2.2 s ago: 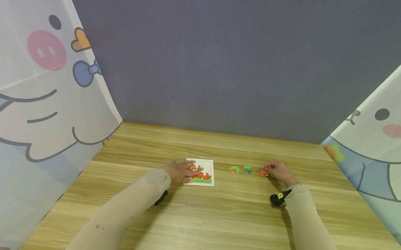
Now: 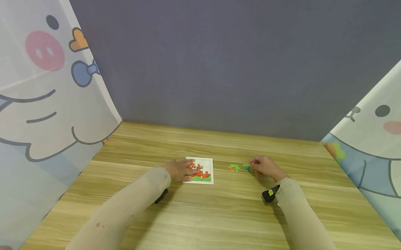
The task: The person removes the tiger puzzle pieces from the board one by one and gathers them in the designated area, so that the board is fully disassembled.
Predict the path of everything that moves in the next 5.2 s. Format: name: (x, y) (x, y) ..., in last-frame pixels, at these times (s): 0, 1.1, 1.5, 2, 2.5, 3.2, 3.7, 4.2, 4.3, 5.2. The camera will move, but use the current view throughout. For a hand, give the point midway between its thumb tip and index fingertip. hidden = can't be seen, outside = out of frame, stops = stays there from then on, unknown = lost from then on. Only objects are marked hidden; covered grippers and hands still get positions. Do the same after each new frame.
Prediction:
right hand: (251, 168) (238, 169) (228, 171) (218, 171) (208, 175) (206, 176) (207, 179) (206, 179) stops

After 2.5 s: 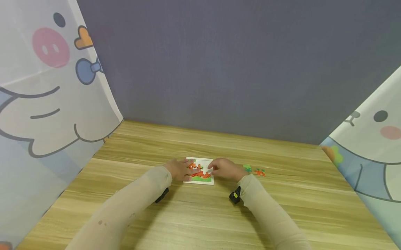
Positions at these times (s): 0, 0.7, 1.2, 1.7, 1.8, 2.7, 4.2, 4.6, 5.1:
orange and light green corner puzzle piece: (207, 177) (207, 177) (207, 177) (206, 177) (206, 177) (207, 176) (213, 176) (218, 176) (225, 176)
right hand: (208, 175) (206, 176) (207, 179) (207, 179) (206, 179) (206, 176) (211, 173) (216, 173) (224, 173)

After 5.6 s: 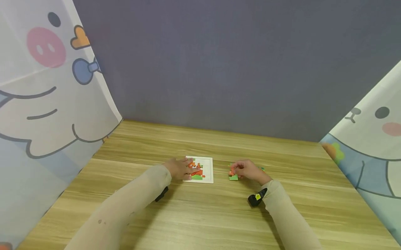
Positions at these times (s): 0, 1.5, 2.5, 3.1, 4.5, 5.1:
orange and light green corner puzzle piece: (233, 176) (250, 176) (259, 178) (263, 178) (263, 180) (264, 181)
right hand: (232, 172) (251, 173) (260, 175) (265, 175) (264, 179) (263, 178)

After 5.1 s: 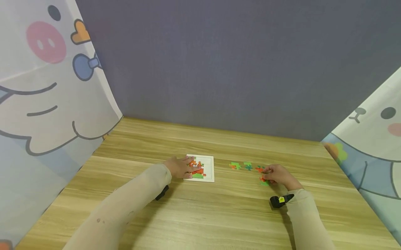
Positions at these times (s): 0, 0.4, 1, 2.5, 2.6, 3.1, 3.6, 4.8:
right hand: (264, 179) (249, 173) (223, 169) (200, 171) stops

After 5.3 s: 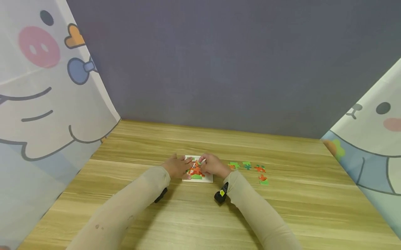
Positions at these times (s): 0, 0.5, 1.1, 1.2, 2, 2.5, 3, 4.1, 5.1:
orange tiger face puzzle piece: (197, 167) (198, 166) (206, 165) (208, 165) (219, 167) (226, 169) (235, 172) (249, 176) (250, 178)
right hand: (199, 170) (199, 168) (208, 167) (210, 168) (222, 170) (228, 171) (238, 174) (251, 177) (254, 179)

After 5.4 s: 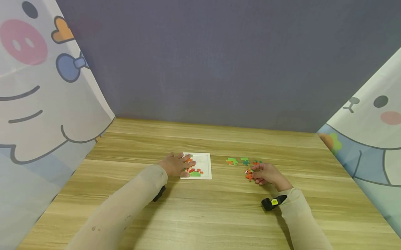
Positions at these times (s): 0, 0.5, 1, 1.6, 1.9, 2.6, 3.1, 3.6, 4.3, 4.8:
right hand: (253, 176) (253, 176) (246, 173) (232, 168) (222, 166) (209, 167) (201, 171) (197, 174) stops

